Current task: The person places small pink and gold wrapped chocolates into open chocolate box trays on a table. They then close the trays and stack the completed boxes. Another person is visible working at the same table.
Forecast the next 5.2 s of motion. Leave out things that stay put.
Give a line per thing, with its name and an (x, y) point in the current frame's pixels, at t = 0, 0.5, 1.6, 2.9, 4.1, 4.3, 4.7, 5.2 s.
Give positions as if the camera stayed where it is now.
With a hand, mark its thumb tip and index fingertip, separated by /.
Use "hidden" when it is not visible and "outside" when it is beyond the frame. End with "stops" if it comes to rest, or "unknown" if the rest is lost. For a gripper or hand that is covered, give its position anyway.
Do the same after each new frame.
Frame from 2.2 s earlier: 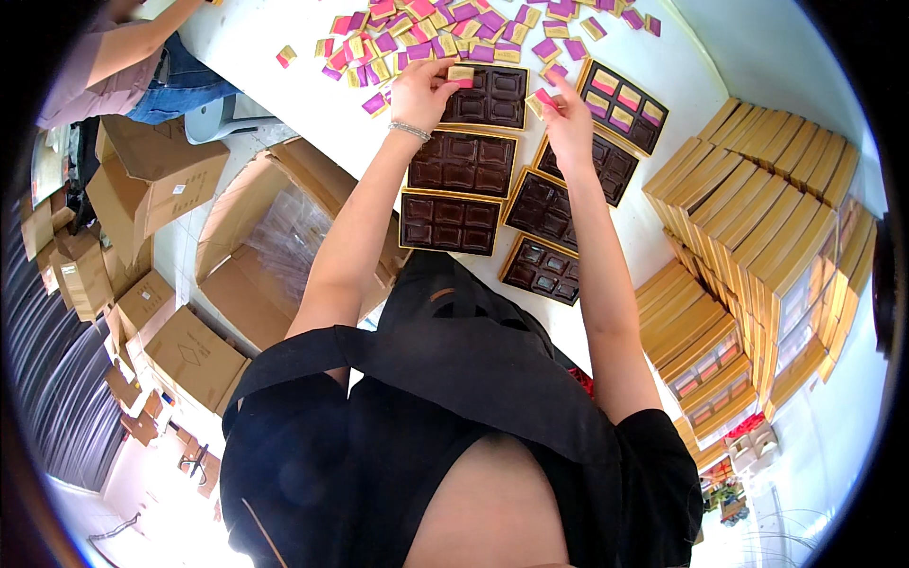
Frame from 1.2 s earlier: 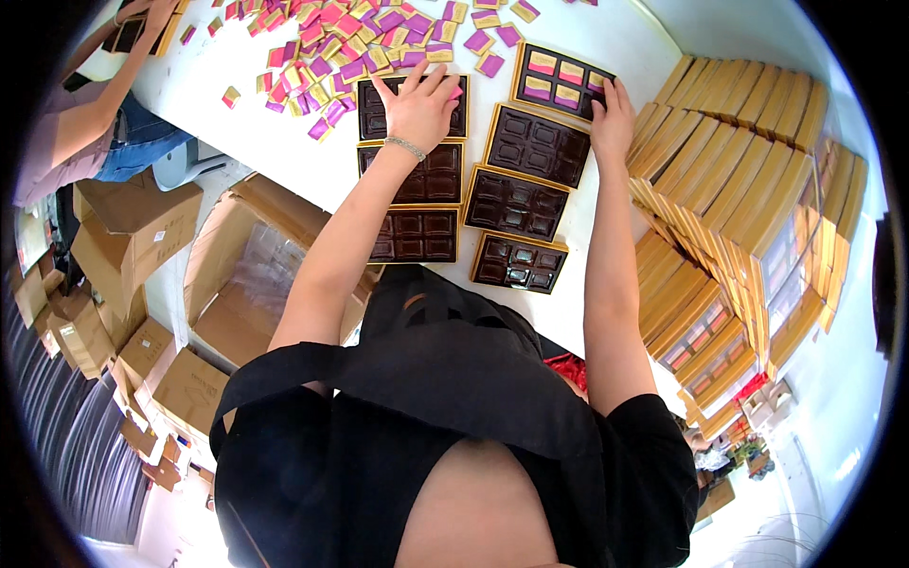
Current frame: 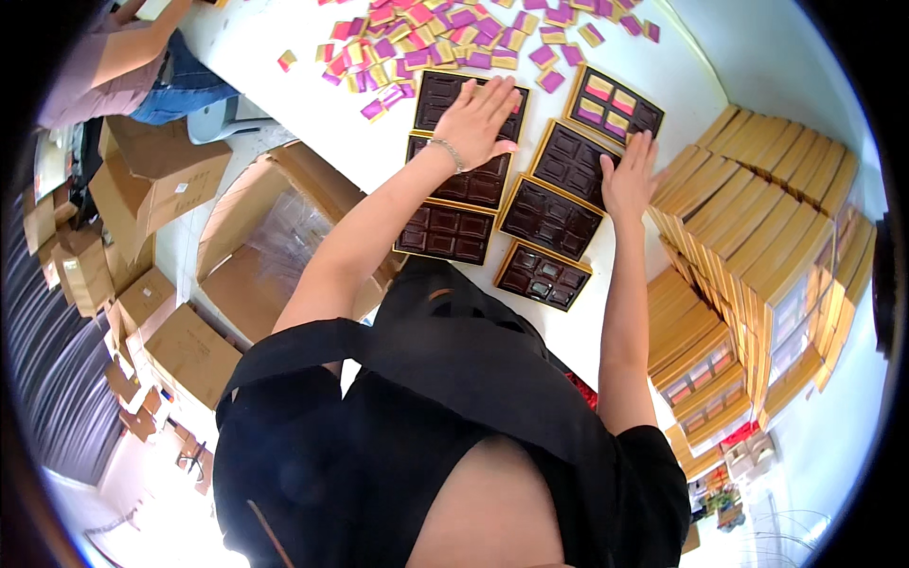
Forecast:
purple and gold wrapped chocolate: hidden hidden hidden hidden (494, 66) (478, 127) (470, 124) (463, 121)
left hand: (513, 143)/(511, 90) (483, 133)/(478, 88) (416, 16)/outside (440, 74)/(452, 64) (428, 60)/(421, 54) (426, 108)/(417, 103) (438, 110)/(428, 103) (453, 146)/(455, 113)
right hand: (612, 148)/(636, 128) (511, 138)/(536, 98) (456, 47)/(463, 34) (625, 126)/(645, 103) (498, 75)/(493, 68) (491, 129)/(484, 121) (489, 130)/(475, 118) (463, 152)/(467, 124)

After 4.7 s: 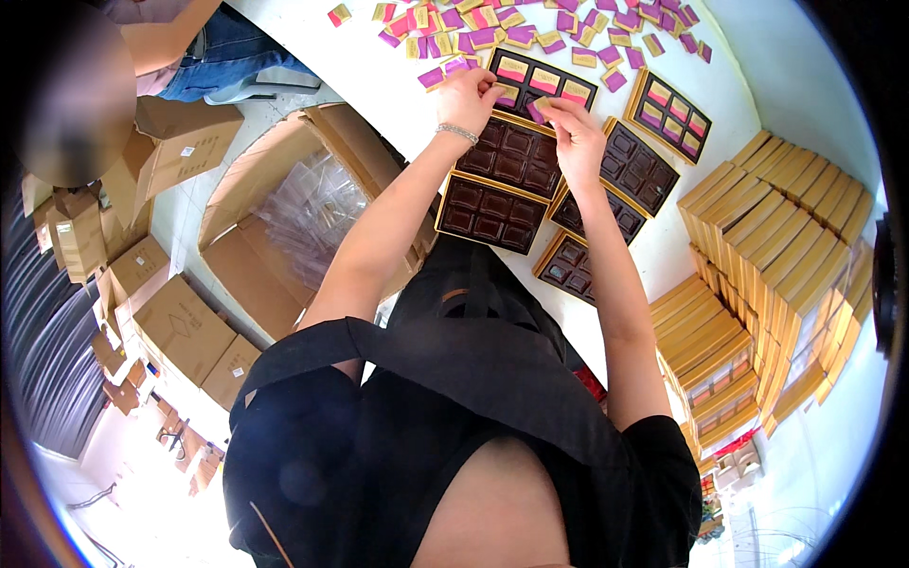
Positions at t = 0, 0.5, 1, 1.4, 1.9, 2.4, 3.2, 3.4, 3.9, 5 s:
purple and gold wrapped chocolate: hidden hidden (557, 37) (562, 121) stops
pink and gold wrapped chocolate: (339, 14) (339, 14) (339, 14) (338, 15) (364, 14) (396, 9) (488, 134) (490, 135) hidden (485, 148)
left hand: (502, 91)/(492, 82) (513, 130)/(520, 97) (452, 61)/(454, 44) (347, 23)/(333, 8) (390, 15)/(372, 6) (420, 18)/(399, 10) (490, 128)/(493, 121) (487, 126)/(487, 112) (513, 164)/(524, 130) (425, 99)/(428, 87)
right hand: (554, 120)/(544, 105) (524, 137)/(532, 110) (550, 48)/(554, 31) (551, 127)/(566, 106) (558, 151)/(567, 121) (456, 50)/(471, 34) (505, 166)/(515, 137) (512, 164)/(523, 135) (553, 158)/(561, 142) (482, 80)/(480, 69)

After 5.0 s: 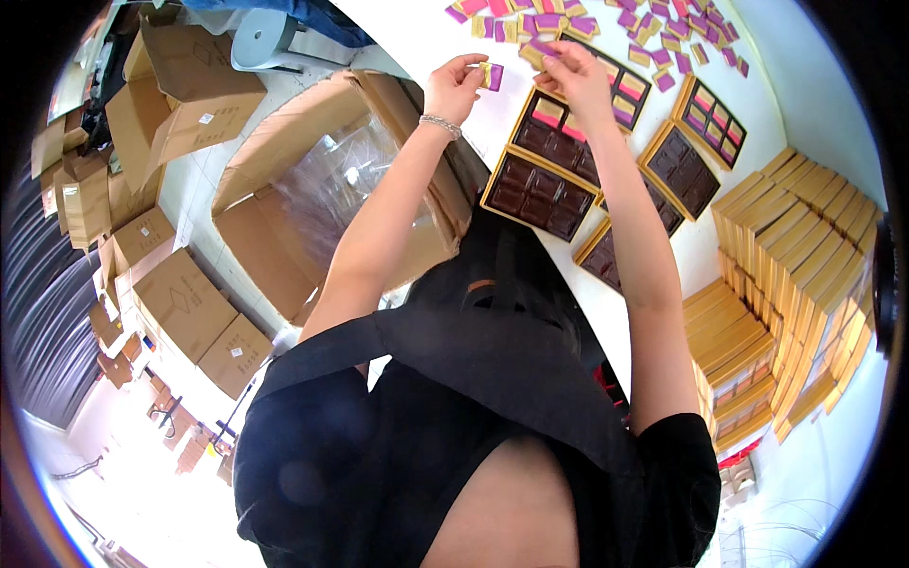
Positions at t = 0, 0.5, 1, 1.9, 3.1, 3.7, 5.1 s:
purple and gold wrapped chocolate: (490, 77) (512, 169) (536, 133) hidden (537, 137) stops
purple and gold wrapped chocolate: (537, 53) (562, 192) (561, 142) hidden (569, 150) stops
purple and gold wrapped chocolate: hidden hidden hidden hidden (611, 185) (591, 164) (597, 163)
pink and gold wrapped chocolate: hidden hidden hidden hidden (537, 85) (501, 191) (536, 179)
left hand: (481, 72)/(484, 62) (502, 158)/(500, 145) (537, 121)/(549, 119) (491, 36)/(482, 20) (511, 73)/(515, 58) (485, 186)/(482, 171) (468, 10)/(470, 2)
right hand: (545, 59)/(541, 49) (561, 192)/(571, 169) (563, 144)/(576, 137) (527, 62)/(526, 51) (618, 175)/(611, 160) (595, 164)/(605, 158) (487, 4)/outside

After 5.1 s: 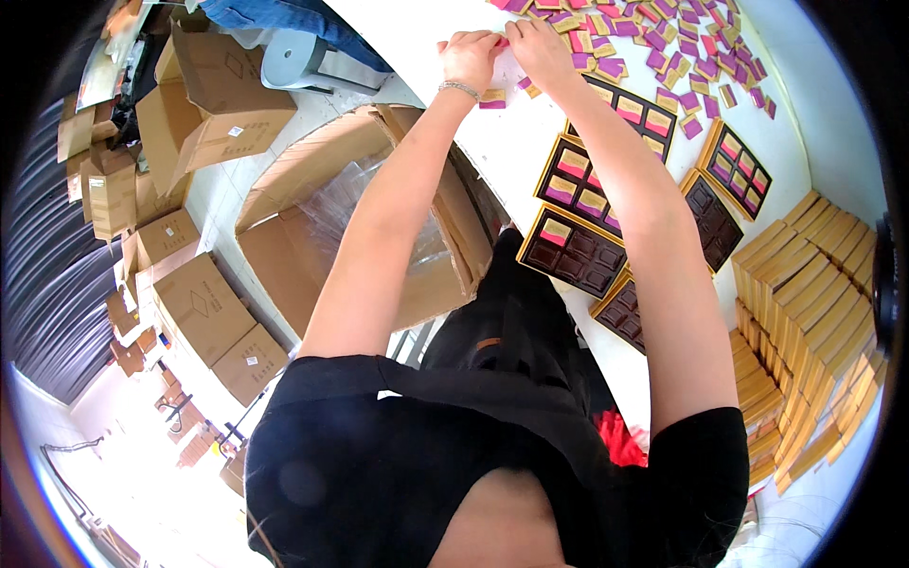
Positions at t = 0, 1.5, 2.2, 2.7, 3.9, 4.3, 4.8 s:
pink and gold wrapped chocolate: (498, 43) (585, 234) stops
pink and gold wrapped chocolate: (516, 31) hidden hidden (613, 250) stops
purple and gold wrapped chocolate: hidden hidden (488, 94) (542, 248) stops
purple and gold wrapped chocolate: hidden hidden (527, 73) (579, 257) stops
purple and gold wrapped chocolate: hidden hidden hidden hidden (528, 94) (599, 273) (597, 264)
left hand: (498, 46)/(501, 36) (567, 277)/(589, 244) (494, 104)/(488, 84) (536, 239)/(542, 231) (534, 125)/(524, 87) (578, 288)/(595, 250) (566, 268)/(589, 234)
right hand: (518, 40)/(516, 31) (574, 274)/(605, 246) (523, 97)/(518, 89) (580, 251)/(589, 248) (583, 282)/(608, 259) (603, 274)/(607, 263) (569, 292)/(593, 267)

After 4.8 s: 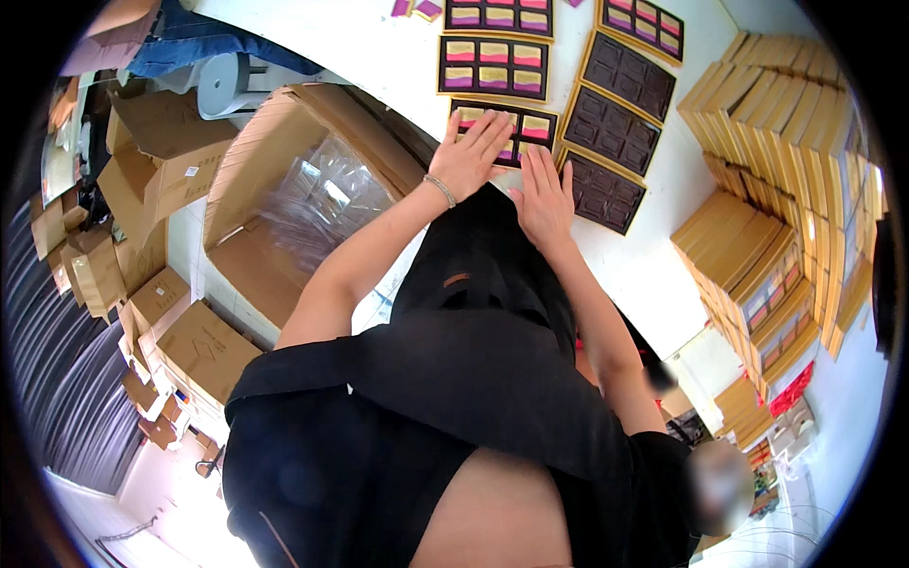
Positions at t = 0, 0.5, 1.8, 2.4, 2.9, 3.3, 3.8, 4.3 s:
pink and gold wrapped chocolate: hidden hidden outside (601, 56) stops
pink and gold wrapped chocolate: hidden hidden outside (629, 71) (633, 65) stops
left hand: (502, 170)/(510, 126) (433, 37)/outside outside (605, 56)/(596, 38) (595, 47)/(597, 37) (651, 82)/(662, 67) (623, 116)/(635, 73) outside
right hand: (513, 191)/(526, 156) (519, 15)/outside outside (637, 78)/(628, 57) (629, 88)/(641, 65) (639, 106)/(661, 87) (628, 100)/(649, 78) (607, 39)/(613, 22)

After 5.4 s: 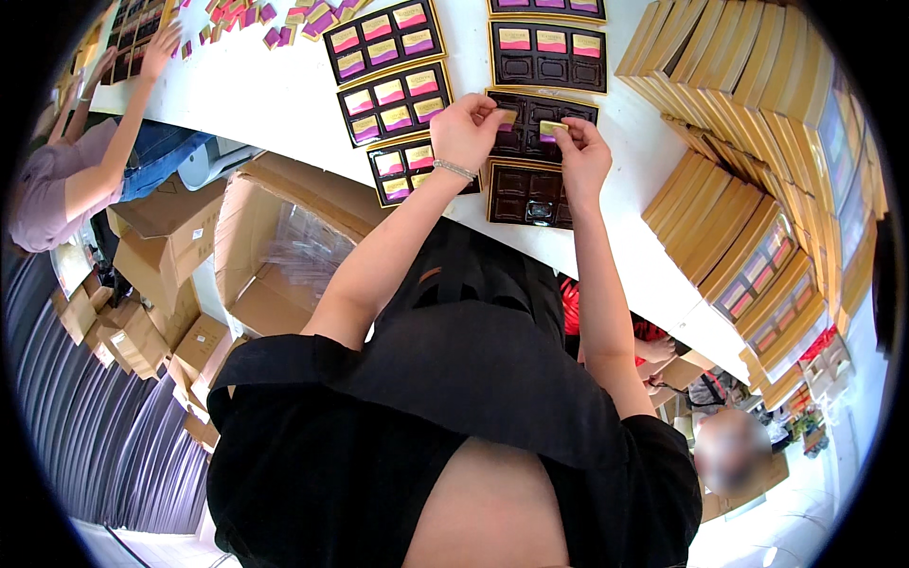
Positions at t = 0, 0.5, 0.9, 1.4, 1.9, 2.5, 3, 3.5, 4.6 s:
purple and gold wrapped chocolate: (504, 121) (521, 67) (513, 65) stops
purple and gold wrapped chocolate: (551, 132) (545, 71) (547, 70) stops
purple and gold wrapped chocolate: hidden hidden hidden outside (597, 64) (586, 70) stops
purple and gold wrapped chocolate: hidden hidden hidden hidden hidden (494, 27) (494, 137) (504, 141) (504, 141)
left hand: (501, 111)/(492, 105) (508, 83)/(518, 60) (490, 79)/(506, 44) outside outside (482, 33)/(471, 28) (498, 135)/(483, 121) outside outside
right hand: (559, 128)/(564, 120) (541, 89)/(555, 64) (535, 76)/(550, 51) outside (597, 66)/(593, 53) (582, 100)/(582, 69) (508, 175)/(513, 137) (498, 71)/(499, 49) (591, 117)/(594, 112)

